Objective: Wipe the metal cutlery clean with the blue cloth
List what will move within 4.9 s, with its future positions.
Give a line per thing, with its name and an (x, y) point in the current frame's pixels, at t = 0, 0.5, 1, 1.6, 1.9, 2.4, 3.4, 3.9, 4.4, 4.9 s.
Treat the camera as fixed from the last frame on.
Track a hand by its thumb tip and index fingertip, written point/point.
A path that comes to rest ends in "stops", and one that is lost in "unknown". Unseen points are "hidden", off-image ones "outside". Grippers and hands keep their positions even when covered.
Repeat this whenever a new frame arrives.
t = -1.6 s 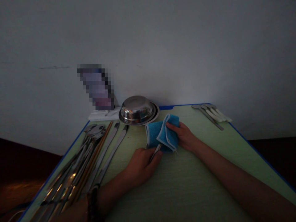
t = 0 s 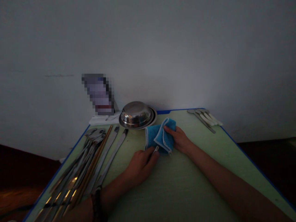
blue cloth: (161, 136) (163, 134) (167, 136) (165, 138) (165, 138) (165, 139) (167, 138) (165, 138) (167, 134) (167, 134)
metal spoon: (157, 149) (156, 145) (156, 143) (155, 146) (156, 149) (154, 149) (153, 150) (153, 148) (156, 147) (163, 154)
left hand: (159, 153)/(155, 163) (157, 148)/(158, 154) (151, 151)/(148, 148) (152, 153)/(147, 156) (154, 155)/(145, 162) (153, 153)/(151, 152) (154, 153)/(154, 148) (151, 152)/(150, 145) (153, 155)/(155, 150) (154, 172)/(163, 161)
right hand: (165, 127)/(163, 129) (168, 129)/(167, 127) (173, 126)/(171, 127) (176, 124)/(170, 127) (170, 130)/(170, 129) (169, 131)/(168, 130) (168, 133)/(169, 127) (169, 134)/(168, 130) (173, 126)/(169, 126) (174, 125)/(170, 124)

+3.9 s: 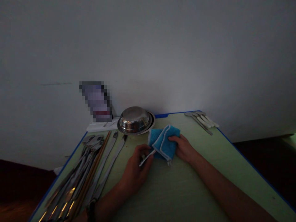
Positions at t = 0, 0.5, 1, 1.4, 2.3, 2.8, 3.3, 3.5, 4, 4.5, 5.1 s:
blue cloth: (164, 142) (165, 137) (166, 137) (165, 139) (167, 133) (165, 138) (164, 139) (164, 140) (164, 140) (163, 141) (163, 145)
metal spoon: (152, 153) (155, 152) (162, 158) (157, 152) (162, 152) (166, 159) (156, 152) (154, 150) (155, 154) (156, 157) (155, 160)
left hand: (151, 156)/(149, 149) (153, 160)/(154, 155) (154, 177)/(163, 165) (152, 165)/(157, 160) (155, 170)/(163, 165) (163, 178)/(169, 177) (152, 160)/(146, 171) (148, 155)/(139, 167) (155, 162)/(152, 164) (159, 169)/(150, 179) (159, 171)/(150, 183)
right hand: (168, 137)/(167, 133) (171, 130)/(167, 130) (172, 128)/(168, 128) (168, 134)/(168, 131) (174, 128)/(171, 126) (169, 131)/(167, 131) (169, 132)/(167, 130) (168, 133)/(166, 131) (168, 135)/(166, 132) (168, 132)/(165, 131) (166, 140)/(165, 134)

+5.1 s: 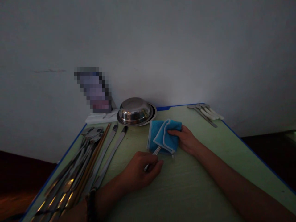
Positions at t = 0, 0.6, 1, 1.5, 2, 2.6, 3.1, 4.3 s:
blue cloth: (165, 136) (167, 135) (165, 136) (165, 134) (167, 131) (169, 129) (169, 128) (169, 127)
metal spoon: (157, 151) (158, 150) (156, 150) (156, 148) (158, 148) (164, 145) (167, 147) (166, 147)
left hand: (161, 163)/(151, 174) (160, 164)/(150, 173) (158, 161)/(148, 172) (159, 162)/(149, 172) (158, 162)/(149, 174) (155, 166)/(162, 156) (164, 164)/(159, 171) (161, 166)/(154, 175)
right hand: (168, 131)/(167, 125) (168, 129)/(168, 121) (169, 130)/(167, 127) (169, 127)/(166, 125) (172, 123)/(167, 122) (174, 120)/(170, 120) (174, 121)/(170, 121) (173, 122)/(173, 118)

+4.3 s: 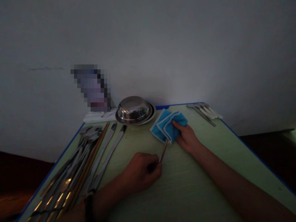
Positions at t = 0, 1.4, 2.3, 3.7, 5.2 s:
blue cloth: (168, 126) (166, 130) (166, 129) (169, 127) (184, 158)
metal spoon: (165, 146) (159, 145) (159, 146) (161, 144) (156, 140)
left hand: (160, 165)/(153, 174) (158, 154)/(154, 166) (159, 156)/(155, 168) (158, 155)/(156, 168) (141, 141)/(146, 142)
right hand: (172, 121)/(172, 117) (170, 123)/(168, 120) (173, 120)/(170, 118) (174, 119)/(172, 118) (173, 149)/(173, 150)

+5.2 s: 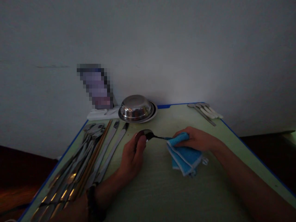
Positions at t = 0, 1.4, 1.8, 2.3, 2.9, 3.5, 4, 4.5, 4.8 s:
blue cloth: (185, 155) (168, 115) (166, 120) (174, 118) (170, 132) (163, 113) (157, 112) (161, 121) (178, 129)
metal spoon: (159, 137) (140, 103) (137, 101) (138, 106) (141, 110) (136, 109) (134, 103) (134, 104) (148, 109)
left hand: (144, 137)/(149, 139) (135, 100)/(132, 100) (125, 86)/(127, 95) (127, 95)/(127, 103) (133, 97)/(132, 105) (131, 98)/(130, 106) (125, 91)/(128, 101) (125, 90)/(129, 100) (147, 111)/(145, 105)
right hand: (175, 146)/(174, 147) (165, 108)/(163, 93) (158, 108)/(158, 101) (174, 113)/(175, 118) (157, 128)/(161, 120) (166, 106)/(158, 104) (149, 115)/(155, 100) (155, 111)/(157, 111) (164, 115)/(170, 122)

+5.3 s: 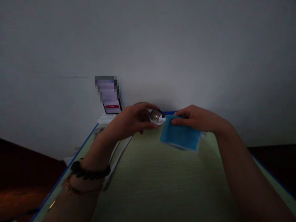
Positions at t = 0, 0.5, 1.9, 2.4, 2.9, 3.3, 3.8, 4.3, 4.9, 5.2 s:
blue cloth: (180, 133) (173, 129) (168, 110) (169, 110) (163, 115) (168, 112) (172, 124) (185, 140) (187, 136) (187, 135)
metal spoon: (160, 119) (158, 115) (163, 129) (162, 129) (159, 132) (161, 130) (154, 116) (157, 128) (155, 124) (160, 126)
left hand: (159, 127)/(160, 111) (164, 122)/(160, 108) (169, 134)/(161, 146) (166, 136)/(159, 147) (165, 136)/(158, 147) (165, 134)/(159, 145) (150, 119)/(143, 126) (153, 128)/(144, 137) (147, 125)/(138, 134) (151, 126)/(141, 136)
right hand: (173, 123)/(174, 128) (168, 115)/(167, 117) (177, 99)/(175, 102) (177, 100)/(174, 102) (169, 107)/(167, 107) (173, 104)/(172, 104) (171, 116)/(168, 113) (175, 130)/(168, 126) (181, 128)/(176, 125) (182, 129)/(174, 123)

